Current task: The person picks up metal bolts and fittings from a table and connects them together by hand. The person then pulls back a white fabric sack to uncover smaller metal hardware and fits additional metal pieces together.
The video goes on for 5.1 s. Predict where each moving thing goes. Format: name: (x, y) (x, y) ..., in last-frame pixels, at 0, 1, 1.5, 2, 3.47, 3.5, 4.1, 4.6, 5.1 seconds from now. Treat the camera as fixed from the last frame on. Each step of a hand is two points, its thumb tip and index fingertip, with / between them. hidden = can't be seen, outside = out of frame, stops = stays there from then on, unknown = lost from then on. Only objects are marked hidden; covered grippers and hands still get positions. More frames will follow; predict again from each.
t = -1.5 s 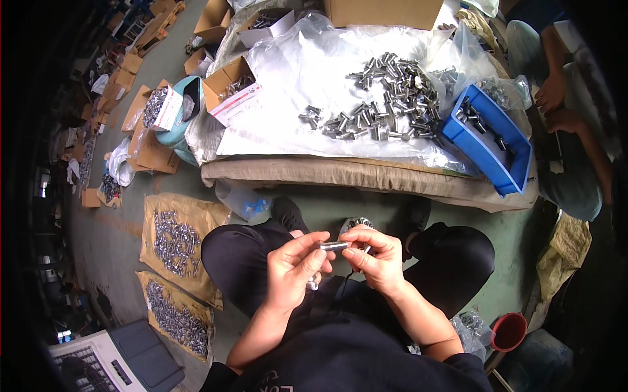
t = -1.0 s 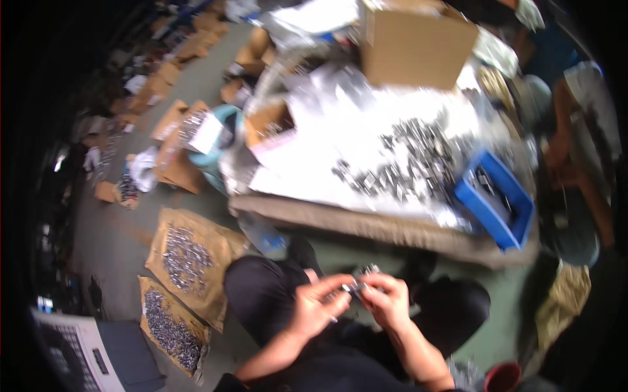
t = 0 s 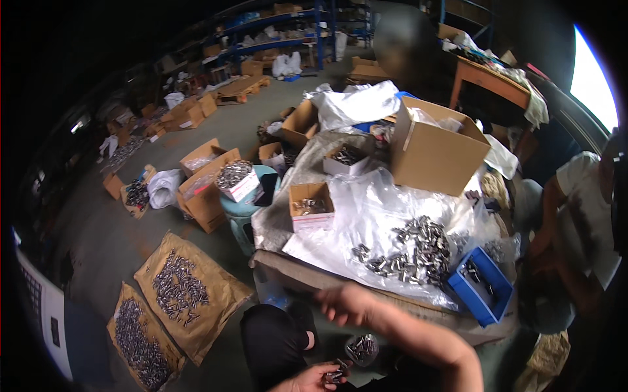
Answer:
handful of steel bolts: (335, 374) (339, 352) (341, 340) (343, 346) (370, 335) (370, 335) (371, 335) (363, 342) (365, 345)
left hand: (334, 367)/(342, 368) (345, 348)/(344, 341) (334, 330)/(337, 342) (334, 333)/(347, 339) (362, 335)/(364, 325) (362, 336)/(365, 326) (366, 342)/(369, 329) (358, 333)/(359, 321) (362, 335)/(367, 326)
right hand: (318, 293)/(315, 300) (344, 342)/(347, 341) (353, 333)/(353, 336) (355, 333)/(354, 337) (374, 340)/(374, 330) (374, 340)/(374, 330) (377, 337)/(375, 329) (368, 342)/(365, 340) (366, 347)/(366, 343)

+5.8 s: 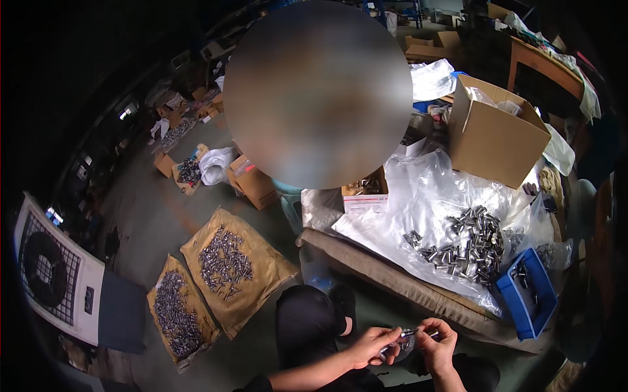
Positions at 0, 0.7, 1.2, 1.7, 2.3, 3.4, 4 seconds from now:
handful of steel bolts: (404, 336) (409, 328) (406, 329) (407, 330) (406, 331) (419, 338) (405, 337)
left hand: (397, 328)/(403, 338) (397, 331)/(404, 322) (398, 332)/(404, 320) (397, 328)/(402, 323) (398, 335)/(401, 322) (390, 318)/(402, 317) (394, 322)/(396, 320)
right hand: (418, 333)/(421, 328) (413, 334)/(412, 325) (413, 333)/(412, 325) (412, 336)/(411, 327) (414, 335)/(411, 326) (437, 324)/(429, 327) (394, 342)/(397, 335)

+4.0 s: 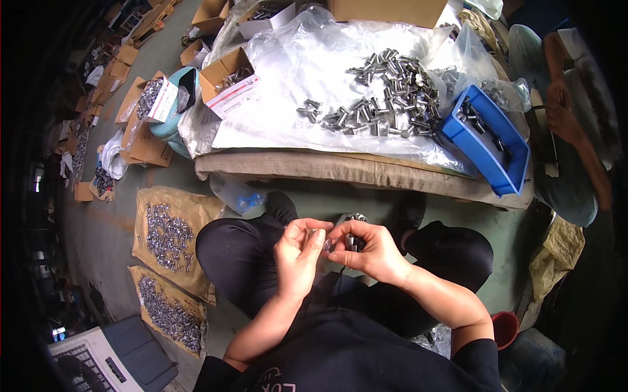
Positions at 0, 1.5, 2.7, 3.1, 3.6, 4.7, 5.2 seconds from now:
left hand: (320, 229)/(324, 224) (319, 235)/(328, 240) (318, 231)/(326, 235) (319, 228)/(324, 230) (330, 230)/(330, 227) (327, 241)/(328, 229) (322, 254)/(330, 225)
right hand: (333, 254)/(334, 243) (343, 248)/(339, 246) (343, 244)/(339, 242) (342, 245)/(338, 242) (341, 245)/(332, 238) (345, 242)/(342, 228) (366, 224)/(356, 223)

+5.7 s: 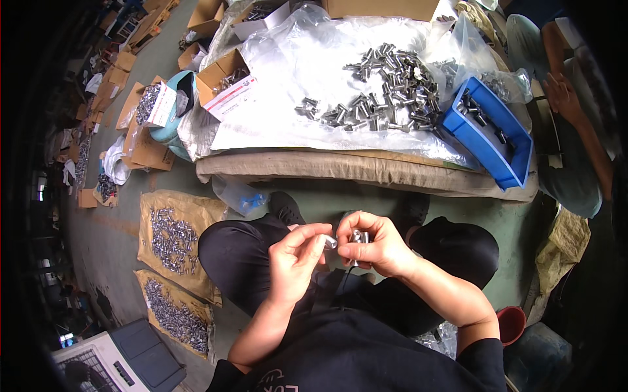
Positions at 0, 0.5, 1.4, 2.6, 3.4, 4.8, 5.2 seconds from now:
handful of steel bolts: (349, 240) (353, 232) (352, 234) (354, 235) (386, 218) (365, 234) (355, 232)
left hand: (324, 241)/(330, 228) (323, 236)/(330, 227) (331, 245)/(328, 227) (329, 243)/(324, 225) (333, 236)/(323, 219) (350, 240)/(342, 222) (348, 235)/(338, 224)
right hand: (342, 249)/(344, 238) (348, 239)/(345, 227) (349, 240)/(344, 228) (346, 239)/(339, 231) (378, 210)/(375, 206) (372, 223)/(367, 219) (352, 227)/(355, 228)

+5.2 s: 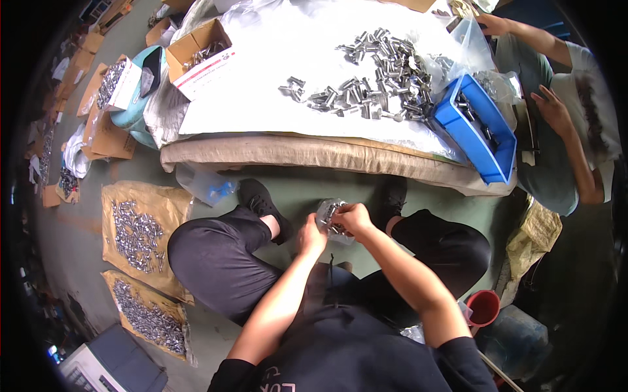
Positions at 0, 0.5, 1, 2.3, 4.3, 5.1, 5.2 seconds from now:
small plastic bag of bolts: (334, 219) (339, 218) (393, 233) (448, 327) hidden hidden hidden
left hand: (327, 225)/(315, 213) (322, 227)/(315, 218) (300, 210)/(306, 204) (461, 261)/(462, 261) (327, 116)/(326, 99) (323, 125)/(320, 100) (323, 125)/(319, 100)
right hand: (333, 217)/(335, 218) (349, 223)/(368, 215) (355, 208)/(351, 205) (405, 320)/(409, 321) (390, 48)/(390, 46) (380, 61)/(388, 51) (377, 62)/(385, 51)

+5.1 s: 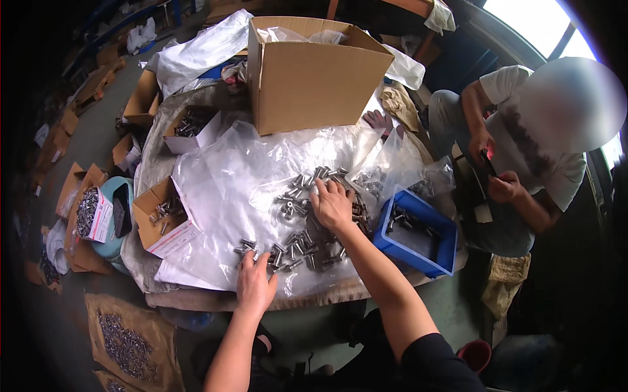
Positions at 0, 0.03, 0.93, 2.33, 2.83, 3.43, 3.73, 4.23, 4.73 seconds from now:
clear plastic bag: (384, 170) (384, 170) (381, 148) (282, 225) (290, 209) (271, 195) (288, 275) (299, 312) (293, 318)
left hand: (273, 276)/(266, 255) (273, 276)/(266, 255) (286, 264)/(272, 244) (268, 198)/(263, 197) (286, 166)/(272, 181) (252, 143)/(251, 152) (225, 283)/(239, 264) (256, 333)/(234, 318) (281, 318)/(268, 301)
right hand: (314, 199)/(320, 184) (311, 201)/(317, 185) (391, 121)/(401, 132) (329, 215)/(324, 209) (328, 219)/(323, 213) (333, 222)/(328, 220) (362, 247)/(326, 250) (332, 308)/(326, 297) (320, 320)/(311, 306)

